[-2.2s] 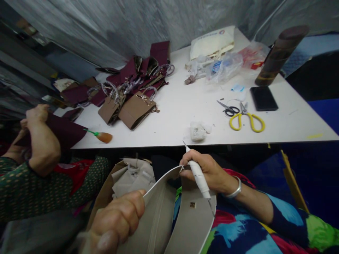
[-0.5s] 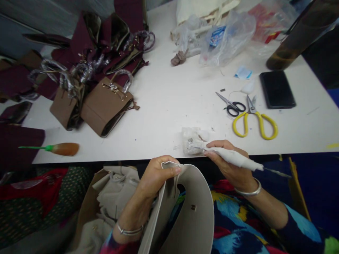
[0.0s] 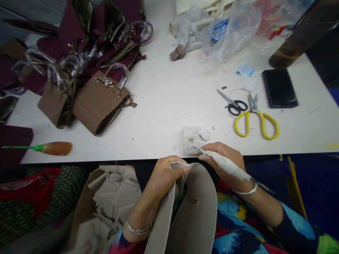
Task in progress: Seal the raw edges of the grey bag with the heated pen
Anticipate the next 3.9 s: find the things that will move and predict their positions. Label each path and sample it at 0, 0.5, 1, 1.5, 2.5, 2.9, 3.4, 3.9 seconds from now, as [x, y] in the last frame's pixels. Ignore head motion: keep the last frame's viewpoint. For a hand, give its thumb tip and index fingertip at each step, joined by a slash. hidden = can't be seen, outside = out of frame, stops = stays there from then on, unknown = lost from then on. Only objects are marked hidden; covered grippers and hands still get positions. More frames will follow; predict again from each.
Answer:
grey leather bag: [185, 210] [186, 214] [188, 217] [188, 216] [184, 215] [185, 217] [183, 220] [184, 224]
white wrapped heated pen: [227, 165] [228, 156] [221, 153] [232, 157] [219, 175] [224, 156] [221, 156] [216, 157]
left hand: [190, 169]/[186, 168] [192, 173]/[189, 172] [195, 175]/[192, 175] [191, 173]/[187, 173] [186, 168]/[182, 165] [186, 171]/[182, 168] [183, 174]/[181, 170] [185, 175]/[181, 172]
right hand: [201, 158]/[203, 152] [205, 158]/[204, 160] [199, 160]/[201, 163] [209, 155]/[206, 158] [199, 160]/[198, 157] [202, 160]/[201, 162] [197, 161]/[197, 163] [192, 163]/[193, 164]

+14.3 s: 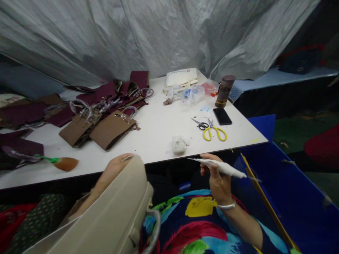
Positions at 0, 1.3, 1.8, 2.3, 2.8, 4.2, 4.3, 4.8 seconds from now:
grey leather bag: hidden [166, 186] [165, 186] [170, 188] [172, 188] [159, 189] [159, 190] [158, 192]
white wrapped heated pen: [224, 168] [198, 151] [196, 150] [201, 146] [202, 144] [195, 150] [194, 150] [197, 145]
right hand: [212, 163]/[203, 157] [184, 148]/[185, 146] [183, 149]/[184, 146] [190, 147]/[189, 152] [190, 148]/[191, 154] [183, 148]/[182, 147] [183, 147]/[182, 147] [185, 148]/[184, 151]

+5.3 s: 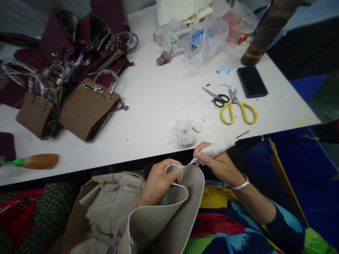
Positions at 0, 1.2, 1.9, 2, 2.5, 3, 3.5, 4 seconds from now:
grey leather bag: [167, 215] [165, 220] [176, 244] [177, 248] outside outside outside outside
white wrapped heated pen: [217, 148] [226, 179] [224, 190] [219, 198] [235, 209] [235, 215] [237, 212] [236, 208]
left hand: [183, 169]/[181, 169] [185, 170]/[180, 170] [191, 182]/[189, 182] [192, 185]/[191, 184] [198, 198]/[195, 193] [200, 200]/[198, 197] [201, 201]/[197, 198] [203, 203]/[200, 199]
right hand: [196, 154]/[195, 158] [198, 182]/[195, 179] [200, 182]/[200, 177] [197, 191]/[199, 184] [206, 205]/[209, 193] [208, 206]/[210, 199] [208, 203]/[210, 198] [210, 203]/[211, 196]

